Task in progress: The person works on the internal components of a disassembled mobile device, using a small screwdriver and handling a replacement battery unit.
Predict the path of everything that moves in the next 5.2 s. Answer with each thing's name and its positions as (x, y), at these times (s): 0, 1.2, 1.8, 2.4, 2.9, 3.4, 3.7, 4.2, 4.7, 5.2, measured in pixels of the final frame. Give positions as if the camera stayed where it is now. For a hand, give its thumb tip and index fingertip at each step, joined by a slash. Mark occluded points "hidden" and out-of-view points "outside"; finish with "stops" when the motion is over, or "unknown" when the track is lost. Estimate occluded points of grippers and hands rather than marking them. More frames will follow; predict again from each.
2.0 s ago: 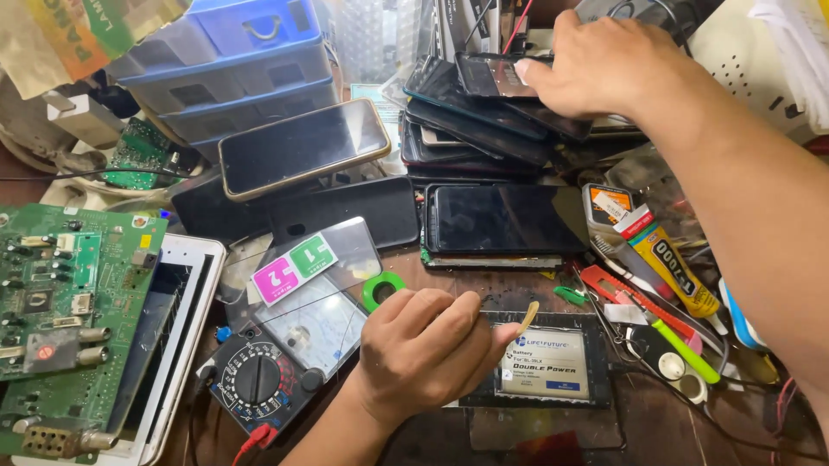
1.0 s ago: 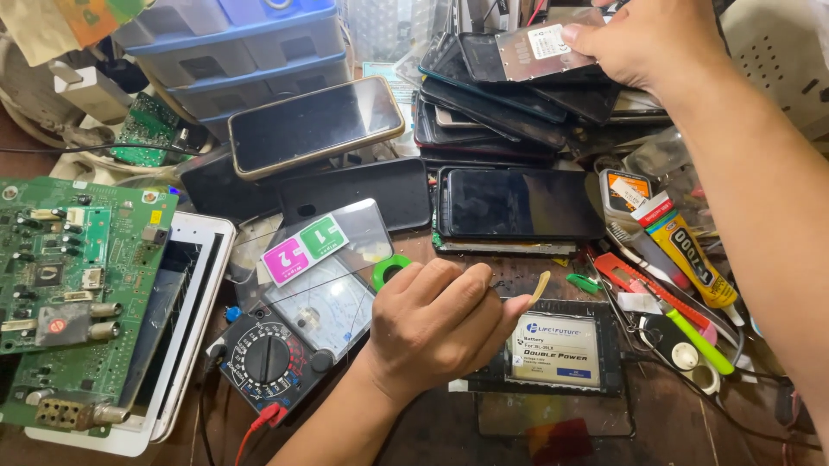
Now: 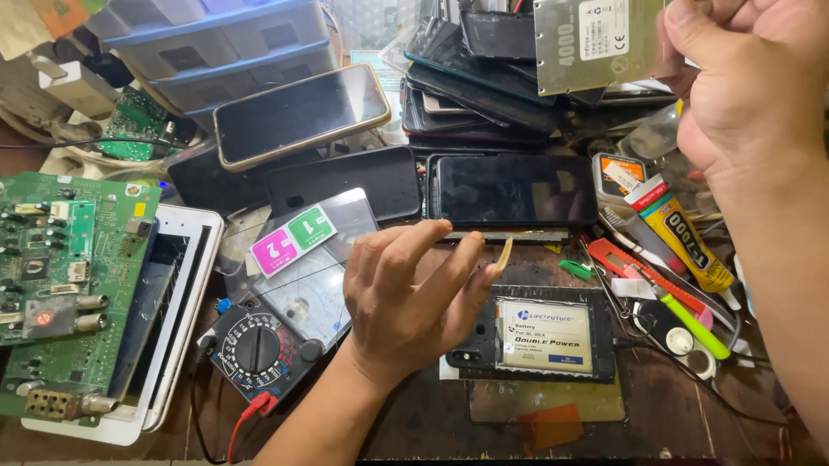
metal battery cover plate with white label: (598, 39) (490, 242) (476, 242) (473, 240) (474, 240) (459, 242) (459, 241) (462, 239) (460, 239) (470, 237)
left hand: (494, 265)/(477, 245) (476, 252)/(463, 206) (457, 262)/(433, 211) (456, 261)/(433, 212) (456, 263)/(434, 211) (452, 261)/(414, 213) (453, 260)/(414, 214) (452, 257)/(415, 215) (452, 256)/(410, 213) (461, 258)/(416, 209)
right hand: (666, 10)/(683, 30) (580, 207)/(576, 189) (542, 258)/(544, 247) (528, 277)/(533, 263) (527, 279)/(530, 269) (524, 280)/(517, 274) (525, 279)/(521, 273) (565, 271)/(560, 260) (505, 292)/(490, 290) (491, 284)/(530, 289)

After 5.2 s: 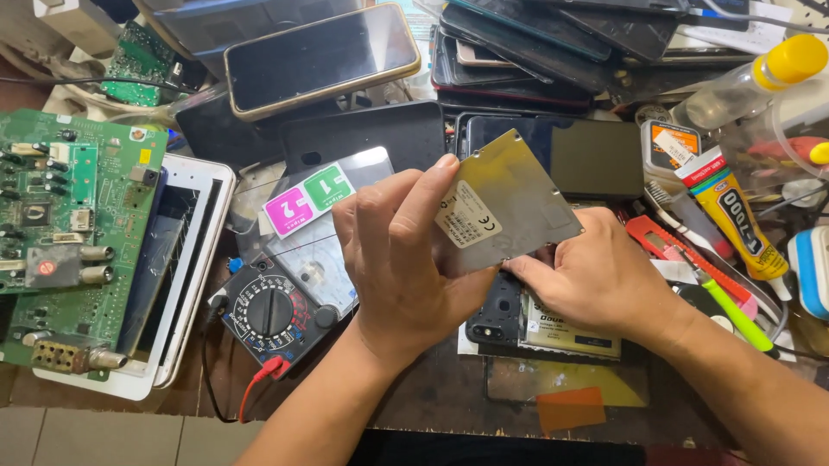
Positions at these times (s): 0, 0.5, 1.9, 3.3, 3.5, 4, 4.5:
metal battery cover plate with white label: (500, 205) (498, 205) (494, 202) (492, 203) (493, 203) (499, 209) (546, 252)
left hand: (487, 228)/(443, 169) (484, 226)/(444, 170) (486, 225)/(441, 169) (478, 232)/(443, 168) (481, 225)/(443, 170) (478, 235)/(453, 175) (505, 266)/(528, 208)
right hand: (512, 259)/(555, 267) (508, 257)/(539, 259) (492, 270)/(517, 258) (485, 356)/(494, 286) (487, 363)/(512, 278) (544, 356)/(602, 264) (690, 313)/(757, 245)

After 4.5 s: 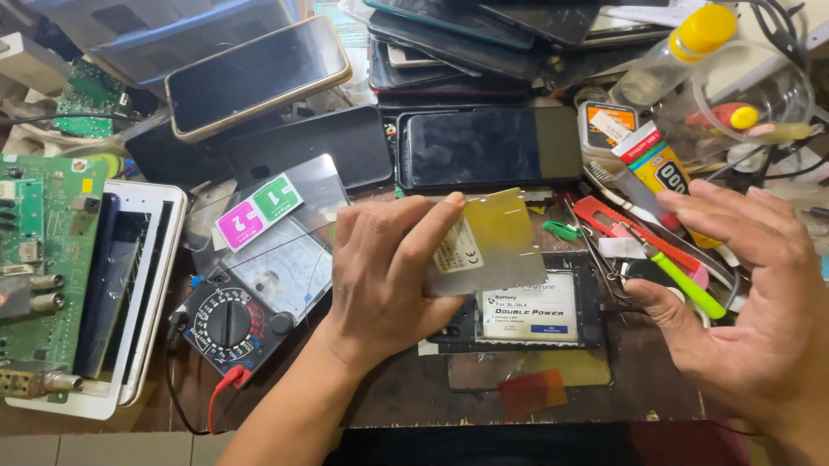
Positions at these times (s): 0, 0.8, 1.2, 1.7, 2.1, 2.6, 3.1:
metal battery cover plate with white label: (478, 243) (448, 231) (500, 267) (508, 279) (598, 215) (640, 217) (533, 304)
left hand: (446, 260)/(451, 202) (438, 245)/(416, 198) (491, 279)/(496, 222) (502, 295)/(508, 235) (516, 308)/(472, 219) (463, 293)/(449, 232) (404, 296)/(421, 243)
right hand: (627, 290)/(680, 217) (608, 305)/(644, 240) (577, 333)/(614, 259) (535, 329)/(549, 254) (623, 274)/(669, 191) (655, 280)/(698, 209) (575, 350)/(557, 308)

